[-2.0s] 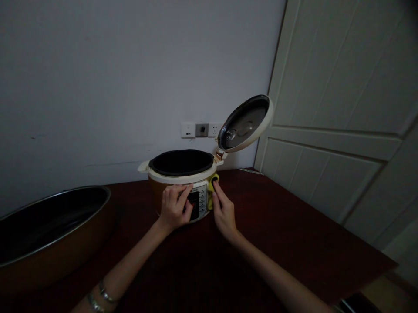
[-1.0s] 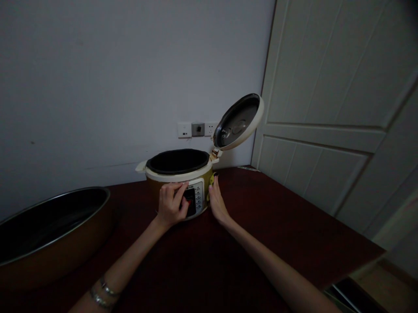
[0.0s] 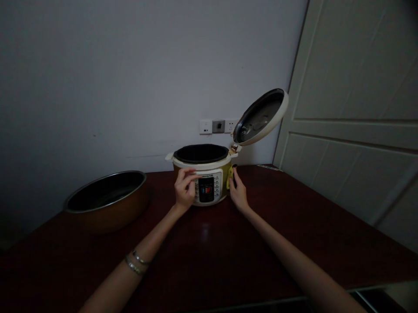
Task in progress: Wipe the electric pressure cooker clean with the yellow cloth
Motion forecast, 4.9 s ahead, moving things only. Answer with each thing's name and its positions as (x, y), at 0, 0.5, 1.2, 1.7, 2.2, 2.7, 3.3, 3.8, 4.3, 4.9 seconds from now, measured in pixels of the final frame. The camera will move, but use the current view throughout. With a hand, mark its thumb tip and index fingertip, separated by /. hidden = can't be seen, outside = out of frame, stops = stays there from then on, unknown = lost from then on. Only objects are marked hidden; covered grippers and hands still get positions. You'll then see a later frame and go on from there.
yellow and black cloth: (231, 177) (225, 208) (203, 231) (182, 229) (161, 174) (180, 176) (181, 170) (170, 158) (174, 161) (169, 165)
left hand: (192, 180)/(201, 179) (168, 186)/(174, 183) (197, 225)/(199, 224) (178, 232)/(176, 228) (159, 182)/(158, 175) (194, 194)/(181, 181) (197, 191)/(183, 178) (185, 169)/(171, 163) (190, 178)/(176, 168) (177, 168)/(173, 164)
right hand: (229, 181)/(232, 170) (226, 202)/(224, 197) (202, 219)/(199, 219) (187, 222)/(184, 206) (201, 223)/(196, 218) (201, 224)/(195, 223) (211, 168)/(206, 156) (204, 162)/(204, 167) stops

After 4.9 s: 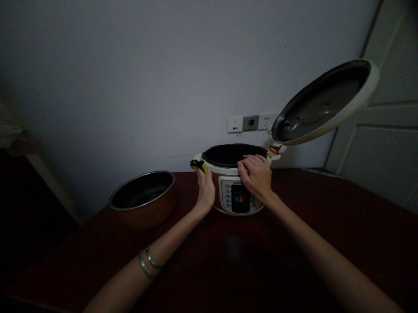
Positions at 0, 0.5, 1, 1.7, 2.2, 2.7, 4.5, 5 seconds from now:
yellow and black cloth: (199, 166) (200, 177) (202, 187) (212, 174) (210, 198) hidden hidden (209, 177)

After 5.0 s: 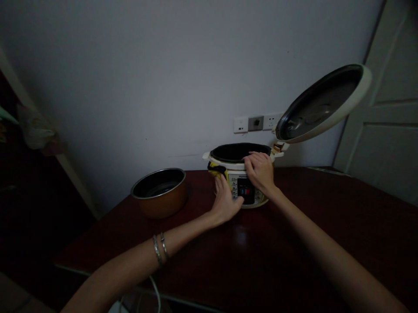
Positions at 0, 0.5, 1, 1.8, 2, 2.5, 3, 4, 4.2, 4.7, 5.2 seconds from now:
yellow and black cloth: (217, 171) (221, 184) (217, 161) (210, 159) (214, 176) (217, 190) (212, 194) (285, 196) (290, 175) (227, 161) (233, 167)
left hand: (240, 199)/(223, 175) (234, 218)/(226, 190) (237, 192)/(220, 167) (224, 186)/(212, 163) (229, 203)/(216, 180) (228, 199)/(216, 187) (214, 193)/(209, 188) (235, 155)/(243, 161) (207, 143)/(213, 141) (213, 157)/(209, 150) (213, 158)/(208, 150)
right hand: (246, 159)/(243, 163) (246, 159)/(243, 164) (246, 159)/(242, 163) (246, 160)/(243, 163) (246, 160)/(243, 163) (245, 160)/(244, 164) (262, 159)/(253, 157) (287, 197)/(288, 192) (288, 184)/(292, 176) (226, 176)/(220, 169) (236, 184)/(228, 176)

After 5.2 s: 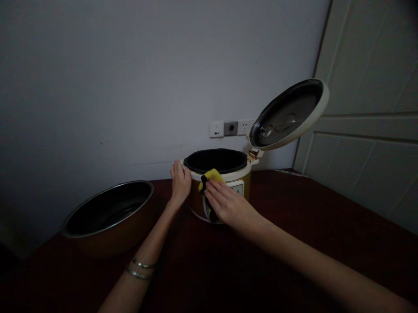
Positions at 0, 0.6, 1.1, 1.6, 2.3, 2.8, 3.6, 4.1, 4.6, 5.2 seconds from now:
yellow and black cloth: (210, 182) (254, 185) (204, 187) (253, 189) (248, 217) (266, 190) (248, 215) (257, 214) (258, 208) (242, 223)
left hand: (186, 169)/(181, 160) (186, 169)/(182, 160) (186, 169)/(183, 161) (187, 168)/(185, 159) (186, 168)/(185, 159) (186, 168)/(184, 159) (186, 168)/(181, 160) (181, 170)/(175, 166) unknown
right hand: (213, 202)/(204, 192) (269, 200)/(249, 182) (211, 204)/(201, 193) (259, 199)/(250, 192) (257, 231)/(241, 214) (268, 194)/(265, 189) (246, 218)/(245, 216) (259, 213)/(256, 209) (256, 210)/(255, 206) (238, 225)/(239, 219)

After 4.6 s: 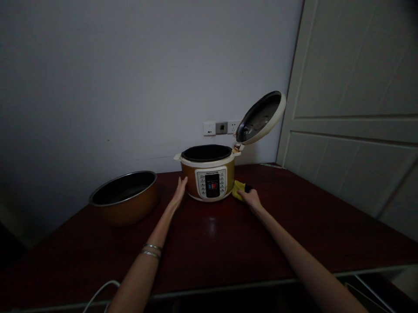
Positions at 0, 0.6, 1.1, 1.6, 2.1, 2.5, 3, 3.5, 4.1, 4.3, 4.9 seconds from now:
yellow and black cloth: (240, 190) (227, 201) (224, 203) (194, 216) (230, 198) (230, 196) (197, 207) (236, 201) (233, 191) (227, 199) (202, 215)
right hand: (238, 191)/(238, 189) (224, 202)/(225, 199) (220, 204)/(221, 203) (195, 224)/(191, 220) (236, 200)/(234, 199) (228, 204)/(228, 203) (200, 219)/(196, 216) (244, 206)/(236, 203) (232, 199)/(232, 190) (226, 211)/(222, 202) (211, 222)/(202, 210)

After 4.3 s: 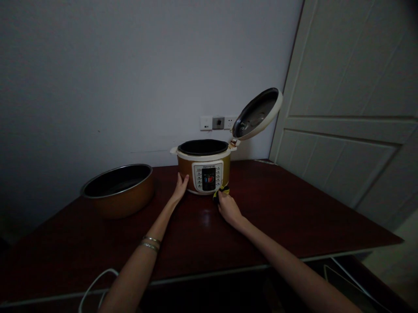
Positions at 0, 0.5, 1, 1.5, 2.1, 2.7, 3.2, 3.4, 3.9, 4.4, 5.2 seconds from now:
yellow and black cloth: (222, 192) (198, 207) (184, 209) (180, 192) (183, 194) (179, 188) (191, 196) (183, 191) (191, 193) (193, 195) (197, 201)
left hand: (187, 174)/(178, 172) (180, 176)/(175, 176) (186, 201)/(188, 203) (178, 186)/(177, 186) (180, 189)/(178, 188) (182, 193)/(179, 192) (193, 200)/(188, 200) (186, 194)/(182, 194) (192, 198)/(188, 198) (196, 200)/(190, 200) (192, 193)/(191, 196)
right hand: (221, 203)/(217, 195) (207, 214)/(198, 202) (193, 212)/(184, 208) (196, 217)/(186, 211) (197, 218)/(188, 216) (197, 218)/(190, 218) (196, 217)/(190, 219) (196, 217)/(190, 220) (200, 215)/(195, 218) (201, 201)/(199, 199) (200, 203)/(197, 201)

